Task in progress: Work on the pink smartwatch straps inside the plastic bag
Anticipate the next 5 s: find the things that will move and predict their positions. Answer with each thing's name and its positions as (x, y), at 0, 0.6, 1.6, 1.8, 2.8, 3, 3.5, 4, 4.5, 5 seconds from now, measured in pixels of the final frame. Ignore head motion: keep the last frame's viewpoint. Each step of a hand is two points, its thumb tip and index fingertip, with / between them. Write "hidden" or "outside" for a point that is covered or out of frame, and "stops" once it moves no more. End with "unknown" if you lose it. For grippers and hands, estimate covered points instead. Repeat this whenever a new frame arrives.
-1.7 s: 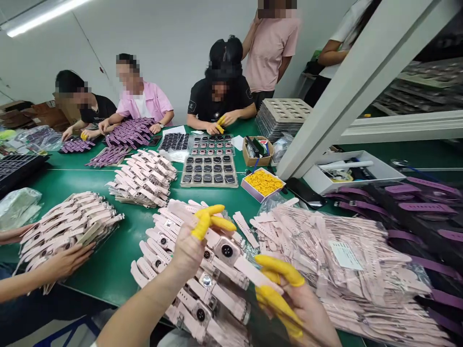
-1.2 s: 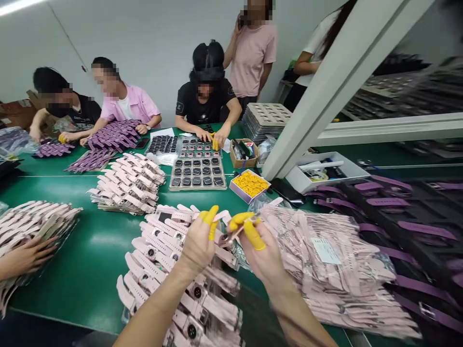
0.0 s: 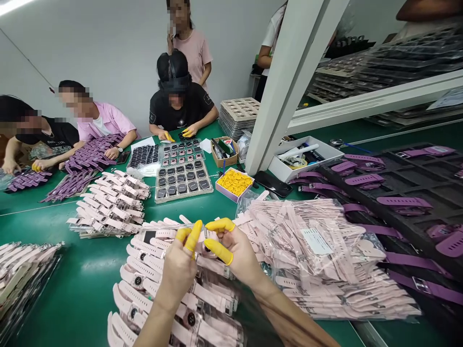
pink smartwatch: (203, 245) (202, 244) (181, 246) (179, 248) (178, 252) (178, 252) (177, 250) (192, 252) (200, 245) (192, 243)
left hand: (186, 244)/(197, 222) (191, 244)/(198, 222) (165, 234)/(174, 229) (155, 230)/(163, 230) (158, 230)/(165, 232) (160, 230)/(167, 231) (157, 230)/(164, 231) (206, 254)/(204, 233) (192, 244)/(190, 225) (179, 240)/(187, 248)
right hand: (205, 243)/(205, 230) (199, 245)/(203, 233) (198, 250)/(194, 243) (197, 252)/(192, 248) (196, 259)/(193, 254) (195, 258)/(193, 254) (191, 260)/(189, 257) (199, 246)/(198, 244) (205, 246)/(196, 238) (201, 249)/(195, 236)

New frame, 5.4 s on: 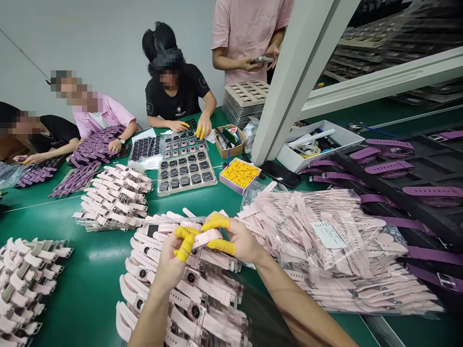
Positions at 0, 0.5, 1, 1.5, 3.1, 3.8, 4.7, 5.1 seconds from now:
pink smartwatch: (203, 241) (205, 245) (206, 248) (206, 247) (207, 249) (207, 255) (191, 249) (190, 250)
left hand: (193, 235)/(194, 245) (205, 243)/(201, 249) (203, 244)/(200, 254) (197, 239)/(199, 250) (205, 245)/(200, 252) (202, 241)/(202, 253) (183, 231)/(195, 232) (185, 235)/(188, 247)
right hand: (209, 247)/(202, 232) (204, 255)/(196, 239) (208, 262)/(201, 242) (206, 261)/(200, 239) (211, 260)/(204, 242) (219, 250)/(208, 248) unknown

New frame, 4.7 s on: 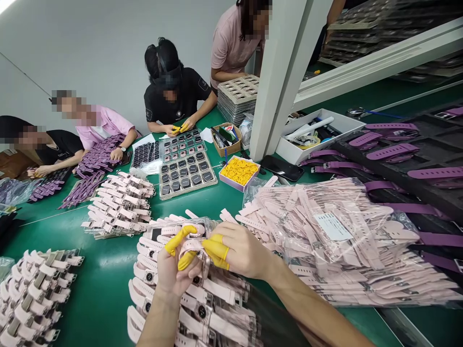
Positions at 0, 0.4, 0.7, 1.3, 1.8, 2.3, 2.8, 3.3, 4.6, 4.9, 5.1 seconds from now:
pink smartwatch: (193, 251) (192, 251) (193, 251) (202, 247) (205, 256) (200, 262) (170, 235) (167, 230) stops
pink smartwatch: hidden hidden hidden hidden hidden hidden (170, 261) (170, 261) (184, 264) (203, 255) (206, 244)
left hand: (183, 233)/(194, 233) (184, 238)/(187, 248) (181, 237)/(189, 233) (200, 251)/(201, 235) (200, 260)/(198, 241) (196, 260)/(199, 245) (134, 234)/(142, 228) (149, 229)/(152, 229) (159, 249)/(180, 233) (196, 235)/(203, 221) (192, 232)/(195, 215)

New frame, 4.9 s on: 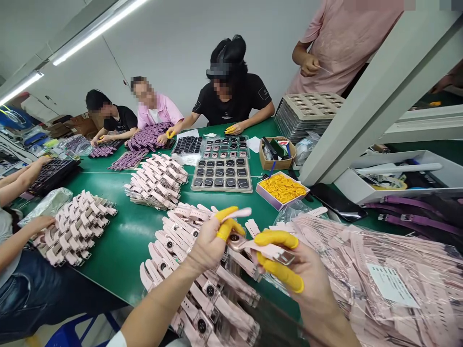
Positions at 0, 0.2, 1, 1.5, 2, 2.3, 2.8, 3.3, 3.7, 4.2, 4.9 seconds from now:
pink smartwatch: (235, 238) (238, 232) (238, 229) (243, 234) (237, 231) (238, 231) (213, 223) (212, 229) (212, 226) (212, 225) (241, 229)
left hand: (235, 219)/(241, 212) (227, 216)/(232, 205) (226, 224)/(234, 205) (229, 229)/(242, 209) (226, 228)/(234, 221) (239, 237)/(245, 213) (200, 202)/(205, 203) (201, 203)/(203, 204) (197, 204)/(201, 204) (202, 206)/(206, 204) (240, 234)/(240, 217)
right hand: (260, 258)/(258, 240) (258, 226)/(251, 224) (240, 225)/(237, 213) (243, 220)/(238, 215) (235, 221)/(232, 220) (241, 226)/(233, 219) (227, 231)/(225, 222) (227, 238)/(223, 230) (227, 237)/(228, 230) (227, 238)/(223, 234) (249, 225)/(250, 221)

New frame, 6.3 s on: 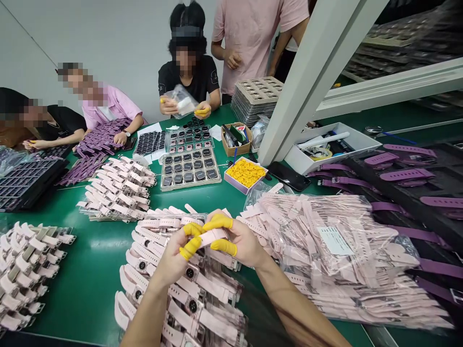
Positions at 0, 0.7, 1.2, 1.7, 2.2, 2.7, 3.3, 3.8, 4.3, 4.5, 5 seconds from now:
pink smartwatch: (208, 240) (208, 241) (209, 242) (213, 246) (213, 244) (207, 246) (199, 245) (186, 238) (202, 245) (201, 245) (188, 239)
left hand: (201, 237)/(201, 245) (204, 237)/(205, 244) (205, 235)/(201, 244) (206, 239)/(204, 249) (205, 236)/(203, 247) (198, 226)/(201, 239) (193, 222)/(197, 240) (181, 221)/(181, 224) (197, 234)/(192, 233) (198, 235)/(195, 233) (167, 244)/(173, 231)
right hand: (213, 247)/(206, 232) (206, 251)/(199, 234) (207, 248)/(204, 235) (214, 256)/(207, 240) (210, 249)/(206, 238) (219, 245)/(211, 240) (212, 244)/(214, 251) unknown

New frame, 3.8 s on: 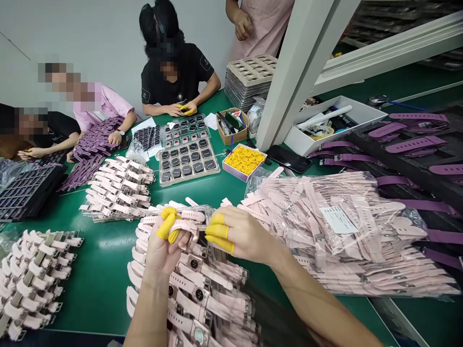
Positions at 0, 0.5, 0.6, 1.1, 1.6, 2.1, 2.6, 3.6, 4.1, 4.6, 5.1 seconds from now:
pink smartwatch: (185, 232) (201, 238) (200, 238) (189, 233) (182, 232) (170, 222) stops
pink smartwatch: hidden hidden hidden hidden hidden (172, 249) (195, 253) (226, 219) (222, 221) (218, 223) (215, 224)
left hand: (179, 216)/(180, 219) (194, 228)/(191, 227) (196, 229)/(194, 227) (167, 241)/(172, 227) (152, 241)/(162, 239) (126, 260)/(142, 251) (141, 265)/(146, 266) (215, 226)/(223, 204) (213, 228)/(224, 208) (215, 224)/(221, 214) (221, 233)/(214, 201)

